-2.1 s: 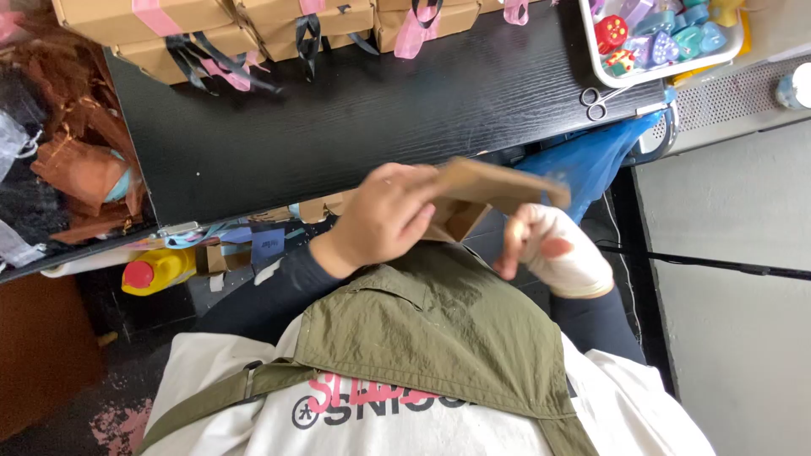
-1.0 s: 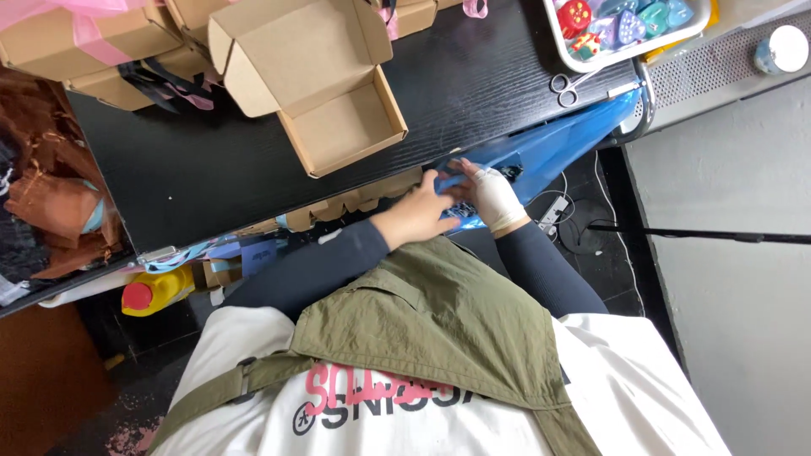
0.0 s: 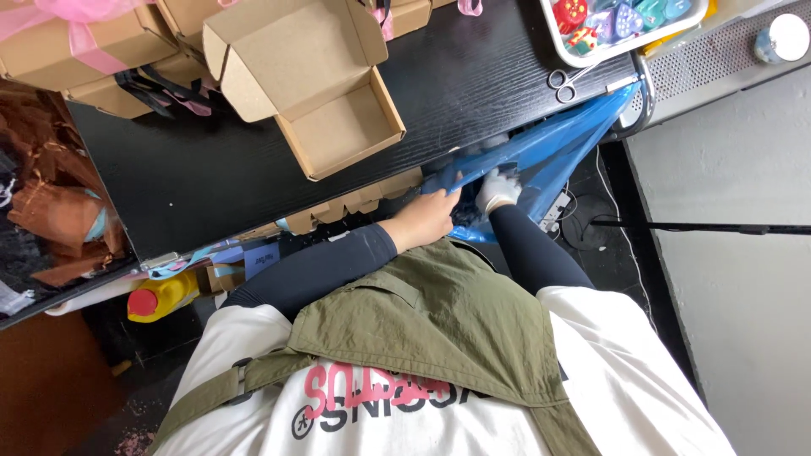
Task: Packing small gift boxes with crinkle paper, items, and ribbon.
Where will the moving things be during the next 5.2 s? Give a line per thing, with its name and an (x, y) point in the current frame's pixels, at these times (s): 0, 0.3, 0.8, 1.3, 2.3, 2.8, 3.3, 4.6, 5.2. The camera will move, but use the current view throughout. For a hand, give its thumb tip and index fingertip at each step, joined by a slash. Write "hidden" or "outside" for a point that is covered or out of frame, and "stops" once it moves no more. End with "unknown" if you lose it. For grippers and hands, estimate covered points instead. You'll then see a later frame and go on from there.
clump of blue, black and white crinkle paper: hidden hidden (468, 204) (459, 195) (489, 181) (570, 164) (483, 185) (381, 169) (356, 186)
left hand: (447, 217)/(458, 177) (445, 215)/(455, 185) (447, 213)/(456, 180) (457, 209)/(447, 198) (466, 203)/(446, 209) (456, 202)/(443, 207) (465, 210)/(463, 183) (354, 119)/(411, 95) (293, 129)/(344, 76)
right hand: (484, 192)/(503, 164) (468, 194)/(471, 171) (469, 204)/(474, 180) (464, 188)/(462, 179) (519, 184)/(495, 158) (570, 165)/(570, 148) (516, 176)/(499, 160) (370, 254)/(358, 226) (363, 245)/(342, 223)

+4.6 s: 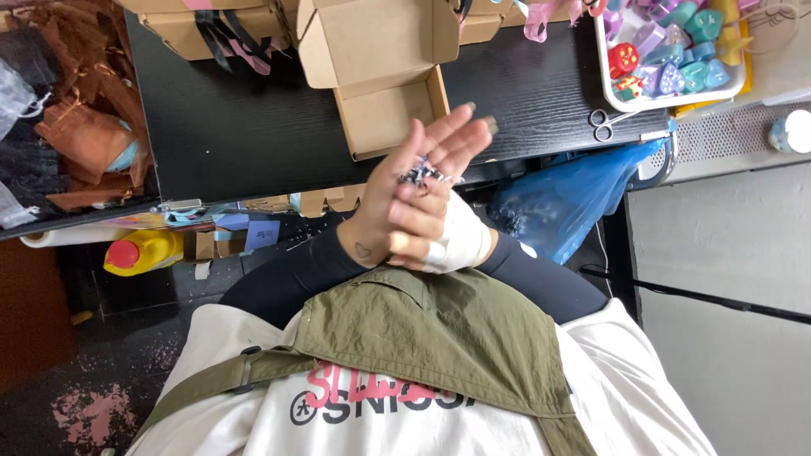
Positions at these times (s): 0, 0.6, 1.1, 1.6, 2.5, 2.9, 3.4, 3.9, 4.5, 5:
clump of blue, black and white crinkle paper: (423, 176) (401, 187) (402, 153) (399, 127) (400, 143) (397, 128) (409, 136) (398, 131) (392, 129) (401, 136)
left hand: (407, 124)/(465, 113) (353, 120)/(411, 81) (401, 135)/(410, 136) (396, 168)/(399, 101) (399, 191)/(363, 158) (400, 180)/(368, 158) (407, 176)/(379, 140) (394, 192)/(366, 159) (394, 191)/(375, 152) (384, 179)/(385, 158)
right hand: (394, 255)/(395, 225) (388, 245)/(382, 219) (473, 186)/(488, 113) (445, 209)/(461, 154) (424, 212)/(398, 120) (407, 211)/(384, 120) (423, 200)/(411, 114) (422, 202)/(399, 134) (403, 201)/(390, 126) (616, 80)/(633, 69)

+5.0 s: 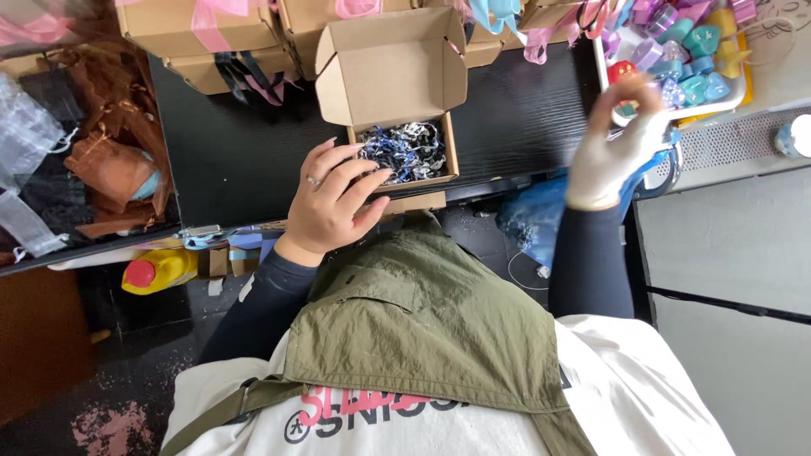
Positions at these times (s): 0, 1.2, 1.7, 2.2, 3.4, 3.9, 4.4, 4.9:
purple heart-shaped trinket: hidden (485, 146) (467, 97) stops
sheer grey organza pouch: hidden hidden hidden hidden hidden (32, 107) (369, 197) (395, 255)
left hand: (385, 195)/(386, 175) (386, 199)/(386, 174) (386, 198)/(386, 175) (386, 201)/(386, 177) (83, 145)/(20, 102) (45, 129)/(23, 117) (357, 208)/(346, 201) (379, 239)/(383, 228)
right hand: (604, 94)/(620, 84) (492, 143)/(519, 115) (660, 58)/(698, 41) (647, 72)/(688, 42) (483, 122)/(504, 88) (482, 125)/(507, 90) (460, 185)/(494, 171) (427, 244)/(440, 218)

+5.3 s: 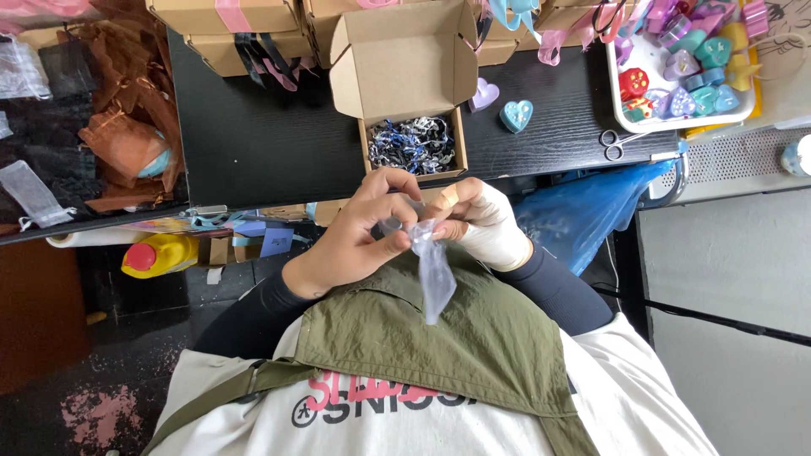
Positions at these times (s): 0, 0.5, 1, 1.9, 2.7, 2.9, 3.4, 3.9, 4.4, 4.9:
light blue heart-shaped trinket: (516, 115) (516, 115) (516, 115) (531, 135) (424, 206) (422, 204) (399, 191) (412, 205) (393, 212) (389, 225)
sheer grey organza pouch: (432, 270) (443, 284) (391, 268) (380, 211) (408, 206) (406, 206) (399, 198) (414, 201) (399, 201) (393, 216)
left hand: (414, 246)/(408, 232) (420, 227)/(409, 222) (417, 274)/(452, 220) (406, 211)/(383, 184) (435, 221)/(413, 178) (432, 218)/(412, 177) (435, 204)/(402, 174) (416, 211)/(421, 166) (396, 165)/(411, 176) (368, 150)/(382, 159)
right hand: (440, 234)/(445, 208) (459, 240)/(450, 197) (426, 255)/(415, 236) (503, 146)/(533, 96) (427, 224)/(413, 174) (426, 225)/(407, 174) (404, 240)/(413, 183) (436, 202)/(448, 178) (419, 226)/(429, 193) (440, 266)/(449, 248)

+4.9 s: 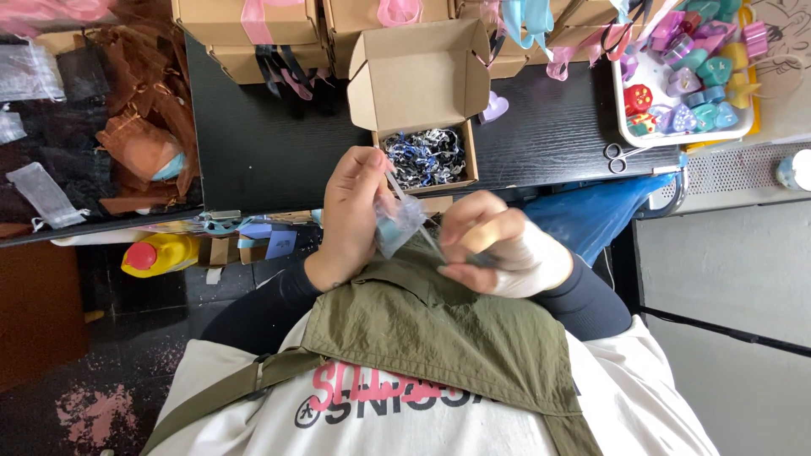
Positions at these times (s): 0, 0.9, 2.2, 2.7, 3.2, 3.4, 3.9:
light blue heart-shaped trinket: (394, 231) (395, 161) (403, 165) stops
sheer grey organza pouch: (398, 222) (401, 150) (407, 156) stops
sheer grey organza pouch: hidden hidden (377, 214) (411, 214) (423, 205) (420, 216) (406, 244)
left hand: (373, 156)/(386, 165) (390, 183)/(382, 182) (368, 225)/(373, 160) (434, 243)/(398, 154) (416, 212)/(400, 164) (425, 235)/(420, 183) (395, 232)/(429, 187)
right hand: (443, 272)/(453, 255) (411, 144)/(421, 100) (432, 215)/(450, 153) (421, 215)/(451, 169) (430, 205)/(448, 200) (429, 213)/(452, 203) (444, 249)/(453, 200)

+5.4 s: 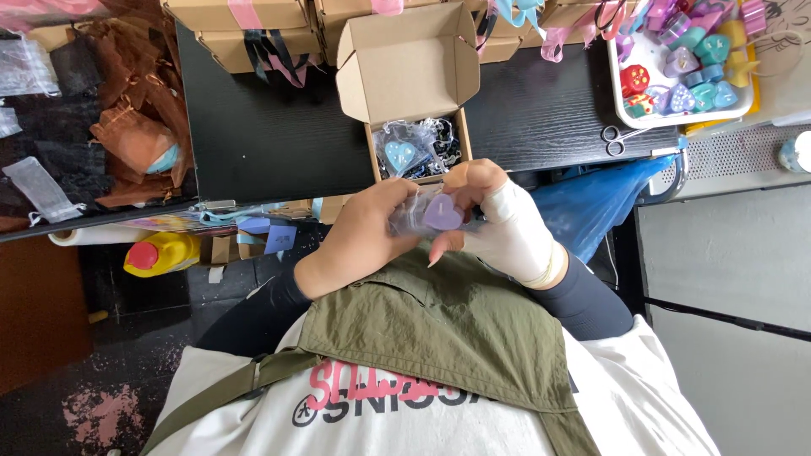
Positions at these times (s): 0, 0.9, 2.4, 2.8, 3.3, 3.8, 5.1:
purple heart-shaped trinket: (442, 213) (407, 218) (433, 217) (435, 204) (441, 173) (429, 168) (438, 163)
sheer grey organza pouch: (416, 214) (406, 213) (434, 216) (438, 203) (443, 163) (422, 150) (437, 161)
left hand: (422, 238)/(420, 198) (427, 237)/(427, 197) (457, 249)/(461, 208) (438, 220)/(427, 188) (441, 209)/(406, 167) (398, 198)/(383, 194) (440, 176)/(441, 139)
right hand: (431, 257)/(457, 180) (420, 225)/(423, 199) (491, 187)/(506, 156) (514, 137)/(549, 101) (446, 165)/(469, 113) (420, 159)/(419, 115) (473, 140)/(514, 94)

